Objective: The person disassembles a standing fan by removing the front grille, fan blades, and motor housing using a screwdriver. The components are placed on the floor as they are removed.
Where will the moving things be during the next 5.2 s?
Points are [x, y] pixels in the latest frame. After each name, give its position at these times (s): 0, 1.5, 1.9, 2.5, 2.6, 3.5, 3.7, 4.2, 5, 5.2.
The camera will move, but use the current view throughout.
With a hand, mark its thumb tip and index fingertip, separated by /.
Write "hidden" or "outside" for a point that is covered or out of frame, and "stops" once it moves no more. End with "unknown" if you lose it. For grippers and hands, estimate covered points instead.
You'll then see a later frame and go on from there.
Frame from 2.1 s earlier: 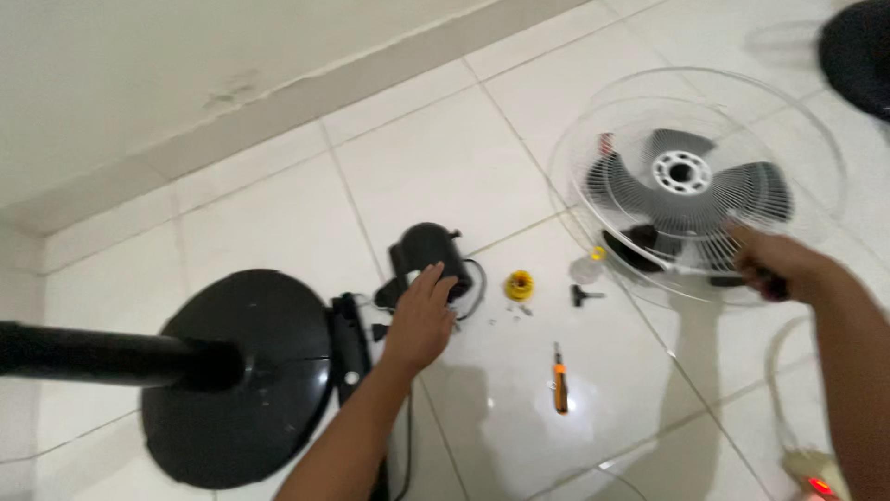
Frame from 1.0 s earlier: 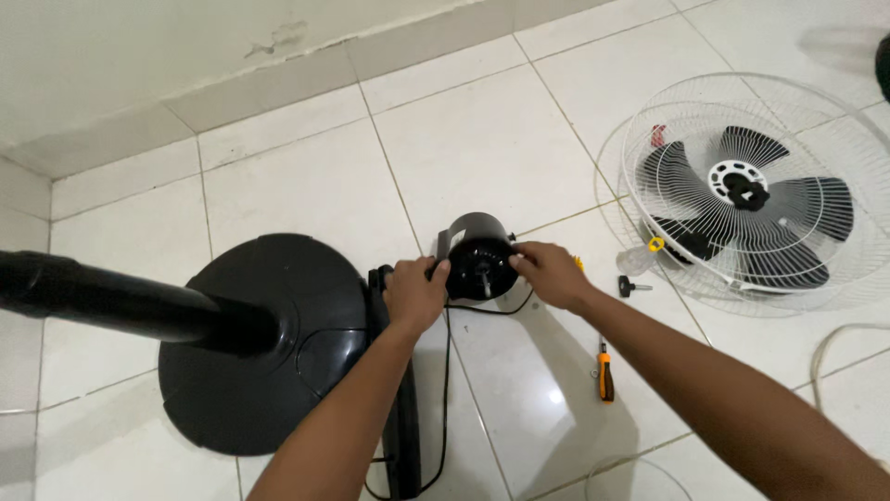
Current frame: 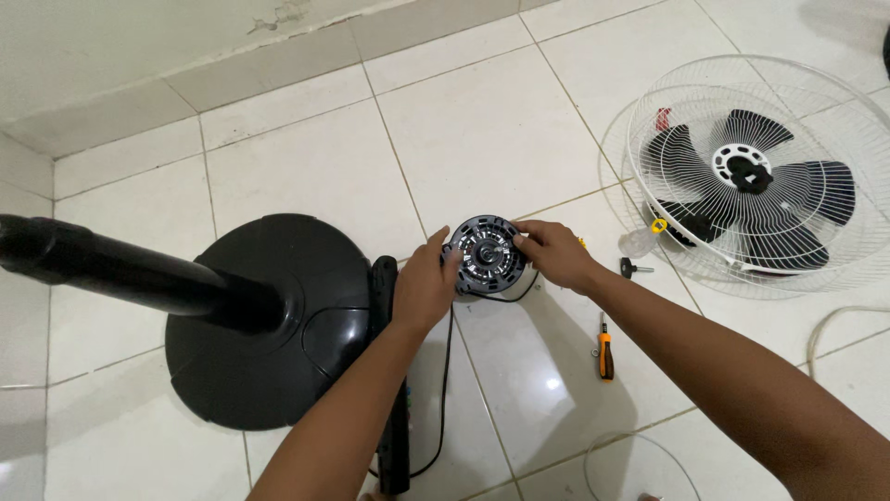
black fan motor with control column: [487, 255] [470, 223] [476, 221] [477, 224] [476, 223] [474, 216] [477, 213] stops
left hand: [461, 251]/[444, 229] [421, 226]/[443, 225] [420, 220]/[452, 219] [423, 217]/[453, 233] [422, 219]/[453, 233] [457, 257]/[448, 232] [457, 253]/[445, 237] [460, 247]/[452, 249] [467, 251]/[457, 258] [464, 249]/[457, 258]
right hand: [516, 239]/[505, 230] [518, 204]/[496, 215] [522, 204]/[505, 208] [517, 200]/[502, 222] [515, 199]/[504, 220] [492, 219]/[519, 202] [493, 218]/[520, 198] [481, 221]/[536, 189] [488, 220]/[530, 197] [488, 220]/[528, 198]

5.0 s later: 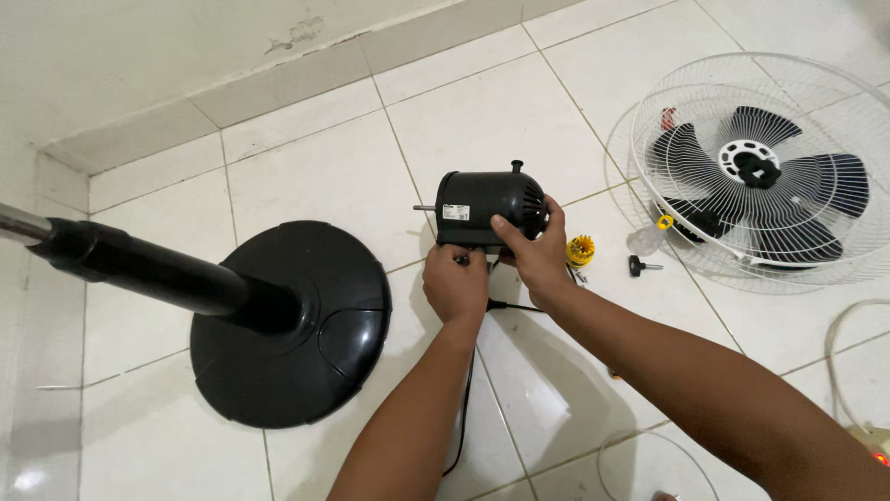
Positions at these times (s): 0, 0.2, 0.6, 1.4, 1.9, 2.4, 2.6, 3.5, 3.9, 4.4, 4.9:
black fan motor with control column: [489, 209] [487, 209] [485, 196] [469, 211] [478, 228] [505, 226] [505, 227] [441, 210] [434, 220] [463, 222] [480, 238]
black power plug with cord: [495, 305] [495, 305] [495, 305] [495, 305] [495, 305] [495, 305] [495, 305] [495, 305] [475, 297] [494, 306] [656, 267]
left hand: [478, 251]/[469, 259] [475, 249]/[468, 258] [436, 239]/[447, 241] [395, 210]/[461, 215] [454, 216]/[448, 223] [467, 241]/[463, 227] [467, 238]/[464, 226] [464, 236]/[395, 206] [455, 244]/[390, 210] [469, 260]/[420, 197] [466, 270]/[473, 231]
right hand: [497, 220]/[538, 197] [497, 220]/[537, 198] [483, 227]/[555, 168] [503, 226]/[525, 173] [522, 203]/[506, 211] [541, 216]/[511, 228] [540, 218]/[510, 230] [476, 213]/[482, 209] [490, 303]/[492, 288] [512, 322]/[519, 312] [652, 300]/[646, 300]

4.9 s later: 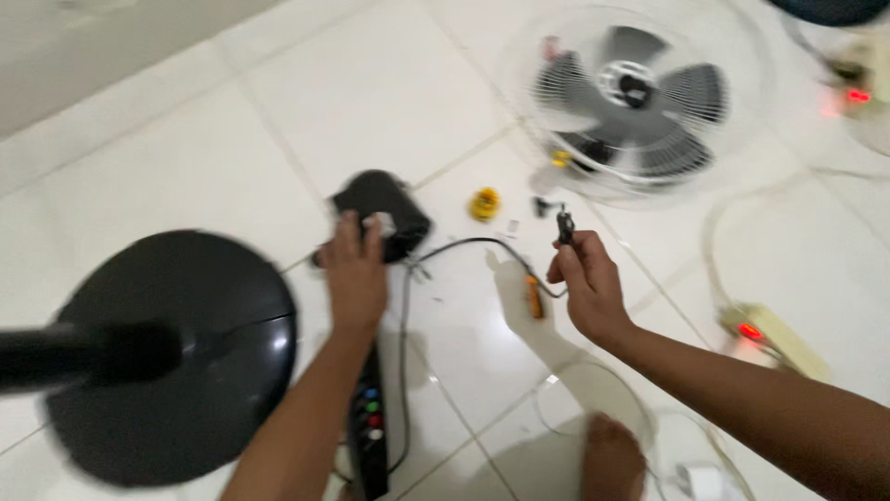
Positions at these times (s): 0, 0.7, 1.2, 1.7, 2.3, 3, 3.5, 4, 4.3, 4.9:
black power plug with cord: [565, 227] [763, 305] [582, 295] [618, 292] [747, 307] [760, 309] [737, 304] [735, 304] [724, 304] [724, 304]
cream power strip with red switch: [779, 345] [779, 345] [757, 330] [715, 279] [708, 284] stops
left hand: [375, 259]/[372, 215] [650, 294]/[644, 267] [588, 293]/[586, 304] [617, 302]/[612, 288] [745, 322]/[737, 310] [651, 303]/[644, 299] [648, 327]/[642, 325] [629, 322]/[624, 321] [414, 305]/[389, 289] [397, 378]/[357, 360]
right hand: [564, 253]/[558, 253] [745, 322]/[754, 339] [723, 315]/[743, 282] [723, 260]/[713, 266] [744, 346]/[750, 317] [773, 311]/[767, 304] [748, 306]/[745, 302] [750, 313]/[758, 317] [749, 353]/[763, 364] [405, 352]/[408, 349]

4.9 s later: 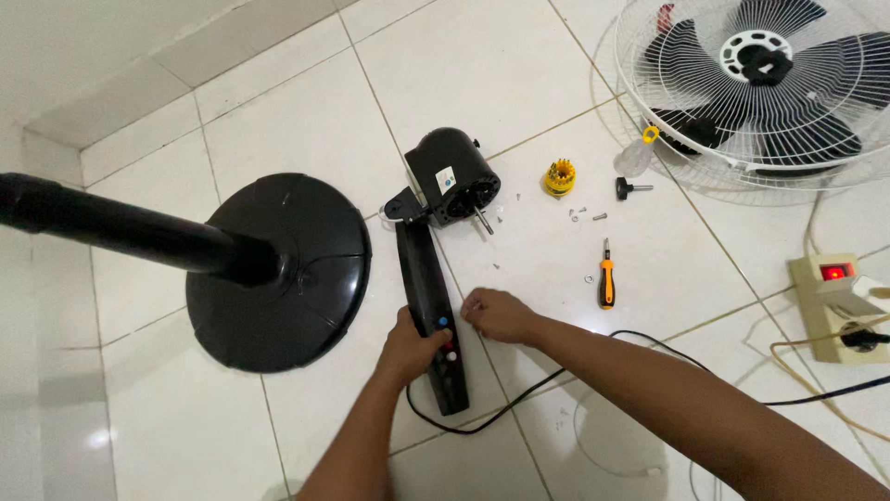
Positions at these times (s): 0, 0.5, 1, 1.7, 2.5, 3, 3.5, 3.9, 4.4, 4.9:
left hand: [449, 334]/[418, 312] [455, 321]/[424, 319] [464, 328]/[430, 321] [461, 326]/[429, 317] [461, 326]/[427, 314] [462, 326]/[429, 315] [464, 326]/[430, 315] [463, 325]/[429, 315] [473, 331]/[430, 312] [474, 334]/[430, 314]
right hand: [461, 312]/[465, 311] [461, 332]/[467, 327] [470, 332]/[471, 328] [487, 224]/[492, 236] [503, 209]/[502, 224] [519, 213]/[513, 230] [525, 226]/[520, 244] stops

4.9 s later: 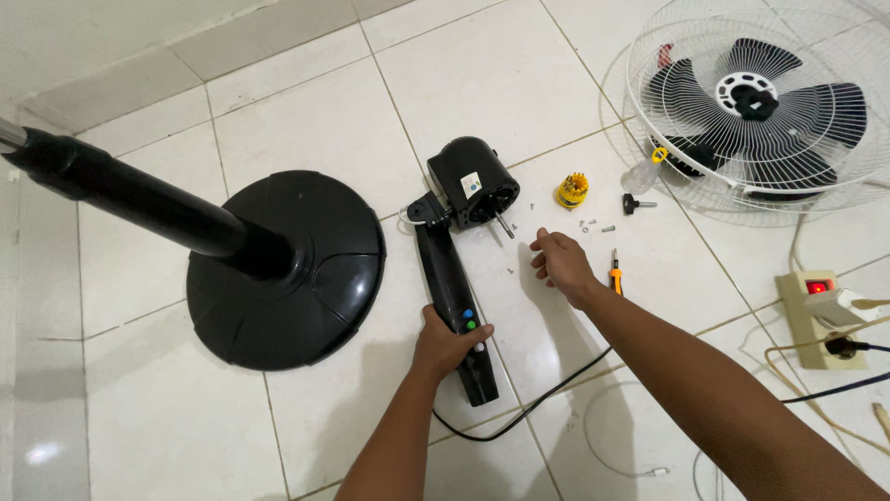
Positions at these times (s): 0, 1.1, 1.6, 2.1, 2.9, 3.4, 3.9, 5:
left hand: [488, 330]/[442, 312] [489, 331]/[445, 314] [486, 331]/[444, 314] [489, 329]/[443, 313] [471, 305]/[442, 311] [469, 310]/[444, 312] [470, 309]/[444, 312] [481, 313]/[443, 311]
right hand: [542, 231]/[533, 252] [542, 230]/[533, 252] [543, 231]/[534, 252] [544, 231]/[535, 251] [544, 231]/[535, 252] [544, 231]/[535, 251] [543, 230]/[534, 250] [521, 257]/[518, 226]

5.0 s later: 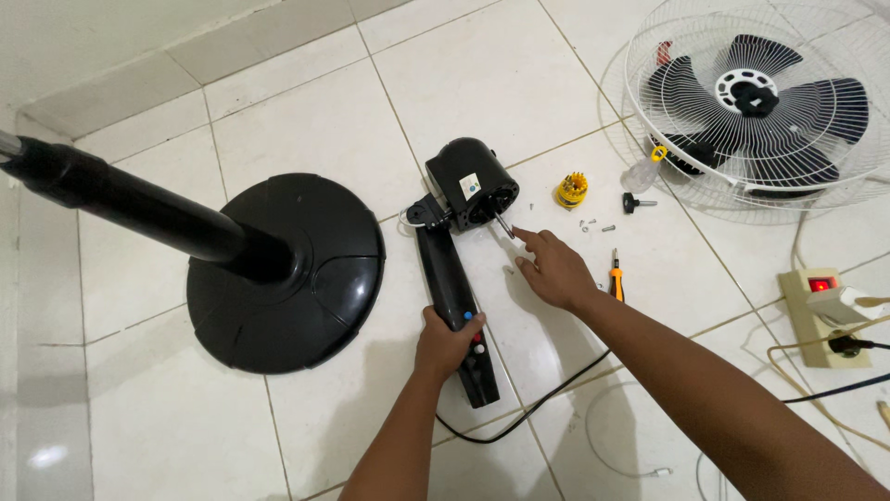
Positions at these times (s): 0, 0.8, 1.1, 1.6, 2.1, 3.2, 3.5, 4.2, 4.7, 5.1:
left hand: [480, 317]/[442, 315] [482, 320]/[442, 314] [481, 321]/[441, 314] [478, 320]/[442, 315] [486, 322]/[444, 316] [491, 331]/[444, 314] [489, 332]/[445, 315] [496, 340]/[442, 311] stops

